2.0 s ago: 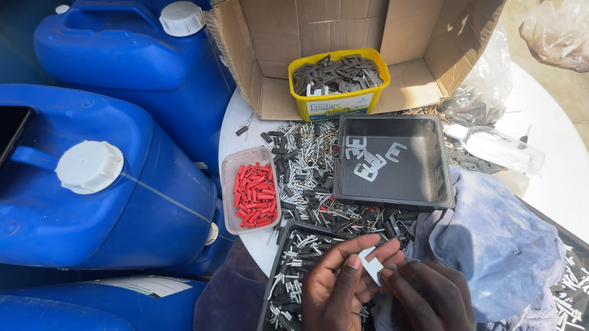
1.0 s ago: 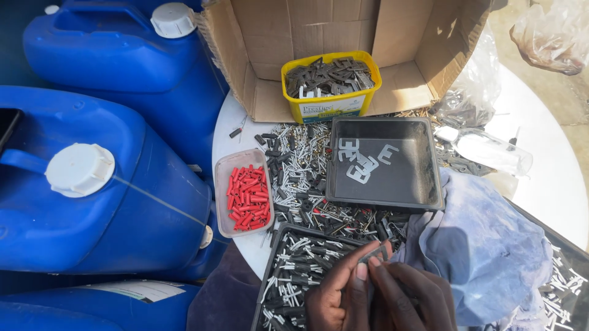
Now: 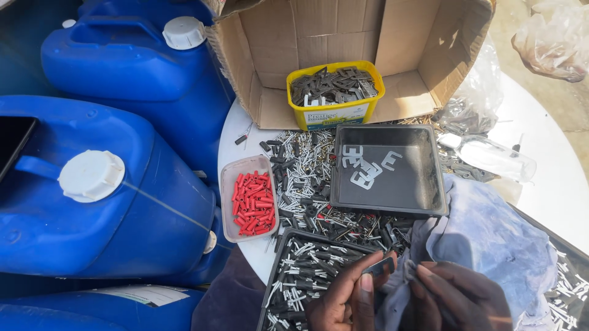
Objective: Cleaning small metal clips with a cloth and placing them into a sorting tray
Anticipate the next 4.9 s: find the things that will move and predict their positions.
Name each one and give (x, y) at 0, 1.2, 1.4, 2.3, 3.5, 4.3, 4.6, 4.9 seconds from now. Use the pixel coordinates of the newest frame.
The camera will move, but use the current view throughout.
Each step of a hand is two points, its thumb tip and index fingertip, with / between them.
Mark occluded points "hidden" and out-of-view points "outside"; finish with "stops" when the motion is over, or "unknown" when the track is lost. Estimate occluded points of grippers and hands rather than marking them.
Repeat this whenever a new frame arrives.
E-shaped metal clip: (378, 268) (362, 268) (376, 270) (390, 257) (379, 271) (377, 265) (380, 264) (375, 268)
light blue cloth: (483, 246) (483, 245) (482, 249) (496, 249) (492, 252) (484, 249) (495, 252) (497, 256)
left hand: (365, 276)/(379, 254) (351, 280)/(368, 259) (360, 279)/(378, 259) (369, 279)/(391, 254) (369, 275)/(386, 255) (367, 270)/(382, 253) (372, 272)/(385, 259) (364, 277)/(377, 260)
right hand: (403, 280)/(409, 269) (389, 294)/(389, 279) (392, 287)/(394, 273) (374, 272)/(376, 267) (413, 262)/(415, 252) (428, 269)/(426, 261) (405, 266)/(408, 259) (408, 268)/(408, 260)

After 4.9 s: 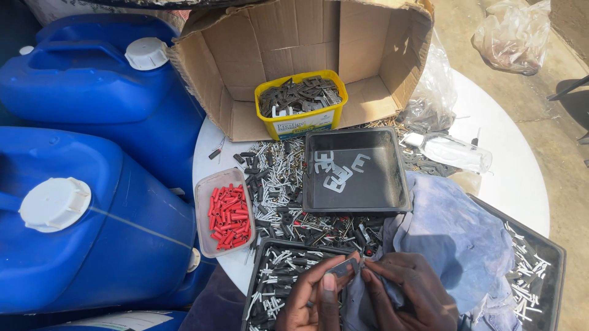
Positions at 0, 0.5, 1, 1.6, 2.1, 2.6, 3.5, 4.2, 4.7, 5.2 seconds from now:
E-shaped metal clip: (343, 269) (356, 273) (361, 272) (354, 284) (354, 281) (355, 279) (361, 273) (354, 265) (352, 264) (345, 264)
left hand: (333, 279)/(346, 262) (349, 280)/(350, 269) (354, 280)/(356, 267) (351, 286)/(350, 289) (359, 300)/(353, 302) (352, 277)/(350, 271) (350, 278)/(360, 266) (343, 278)/(351, 251) (337, 277)/(340, 245) (330, 276)/(331, 247)
right hand: (371, 267)/(371, 259) (379, 278)/(376, 269) (382, 281)/(378, 269) (370, 293)/(362, 291) (376, 316)/(371, 301) (400, 278)/(396, 274) (405, 272)/(405, 267) (361, 282)/(357, 269) (340, 271)/(346, 269) (341, 276)/(345, 269)

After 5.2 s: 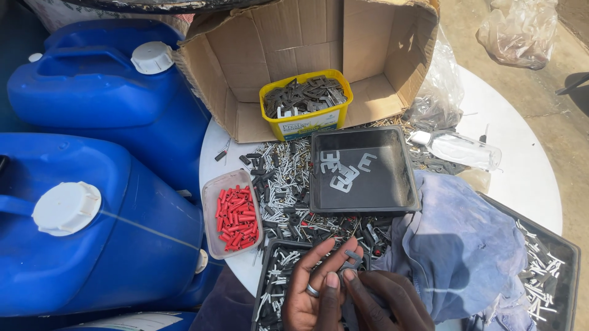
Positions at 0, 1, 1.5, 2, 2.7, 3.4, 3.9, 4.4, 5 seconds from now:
E-shaped metal clip: (350, 263) (358, 268) (358, 265) (347, 265) (351, 276) (352, 286) (335, 266) (332, 264) (344, 261)
light blue cloth: (458, 246) (455, 246) (456, 244) (445, 240) (446, 242) (448, 243) (443, 245) (433, 243) (448, 245)
left hand: (335, 275)/(335, 246) (337, 279)/(339, 251) (335, 277)/(342, 251) (327, 277)/(329, 252) (336, 281)/(347, 266) (350, 280)/(344, 253) (323, 270)/(335, 240) (319, 277)/(331, 241) (327, 271)/(339, 239)
right hand: (346, 275)/(350, 268) (341, 279)/(347, 272) (340, 275)/(342, 273) (332, 280)/(338, 275) (372, 289)/(366, 267) (374, 280)/(366, 262) (382, 275)/(376, 263) (341, 290)/(334, 273) (341, 290)/(336, 278)

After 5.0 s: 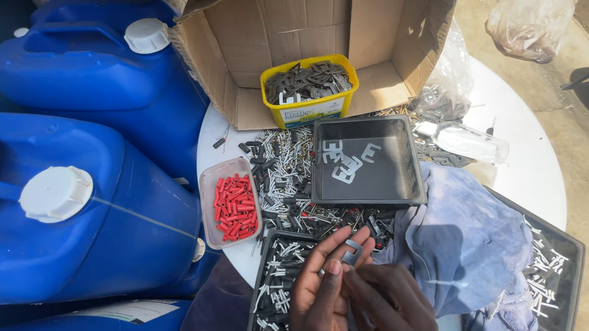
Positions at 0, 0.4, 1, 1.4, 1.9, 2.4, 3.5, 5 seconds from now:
E-shaped metal clip: (351, 253) (325, 253) (339, 247) (336, 248) (368, 257) (376, 264) (362, 262) hidden
light blue cloth: (465, 239) (482, 244) (500, 239) (484, 238) (471, 239) (479, 241) (473, 238) (488, 236)
left hand: (334, 263)/(346, 230) (320, 256)/(313, 240) (348, 259)/(343, 253) (340, 261)/(336, 245) (358, 265)/(359, 247) (365, 274)/(379, 248) (354, 275)/(359, 245) (384, 153)/(401, 149)
right hand: (348, 283)/(343, 271) (396, 290)/(387, 274) (433, 280)/(426, 262) (419, 279)/(412, 261) (403, 284)/(399, 263) (385, 274)/(386, 258) (367, 272)/(375, 257) (407, 290)/(397, 273)

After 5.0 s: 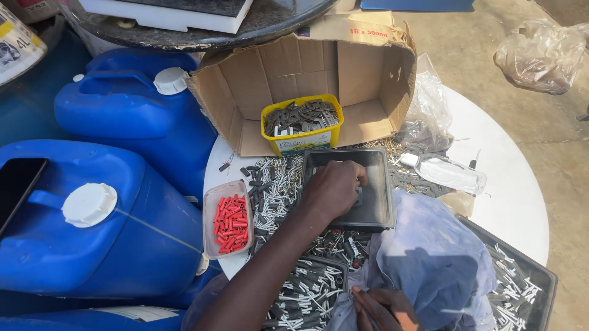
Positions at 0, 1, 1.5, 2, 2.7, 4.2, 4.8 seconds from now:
light blue cloth: (433, 259) (423, 255) (419, 265) (410, 274) (395, 254) (378, 252) (377, 252)
clear plastic bottle with white cap: (446, 173) (443, 168) (445, 166) (488, 267) (471, 298) (513, 302) (509, 300)
left hand: (347, 184)/(362, 181) (348, 269)/(355, 278) (337, 271)/(347, 282) (346, 267)/(351, 270) (342, 259)/(355, 270) (346, 278)/(364, 264) (347, 279)/(365, 265)
right hand: (363, 304)/(354, 288) (458, 181)/(457, 167) (435, 181)/(449, 151) (488, 278)/(481, 229) (469, 313)/(488, 297) (521, 306)/(550, 290) (514, 298)/(531, 290)

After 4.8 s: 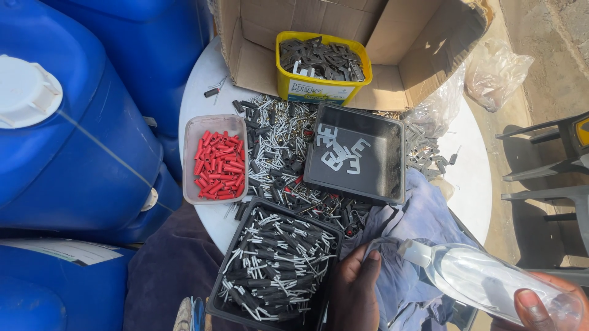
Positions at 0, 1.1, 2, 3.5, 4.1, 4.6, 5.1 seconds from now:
light blue cloth: (414, 230) (416, 227) (428, 246) (477, 246) (467, 234) (460, 226) (446, 231)
clear plastic bottle with white cap: (490, 283) (492, 284) (446, 162) stops
E-shaped metal clip: hidden hidden hidden hidden hidden (440, 104) (371, 207)
left hand: (377, 252)/(392, 239) (375, 254)/(385, 238) (349, 257)/(354, 244) (473, 240)/(459, 232) (358, 46)/(350, 39) (436, 101)/(426, 109) (370, 214)/(366, 214)
right hand: (511, 287)/(512, 279) (528, 281)/(532, 288) (486, 153)/(478, 163) (420, 253)/(413, 245) unknown

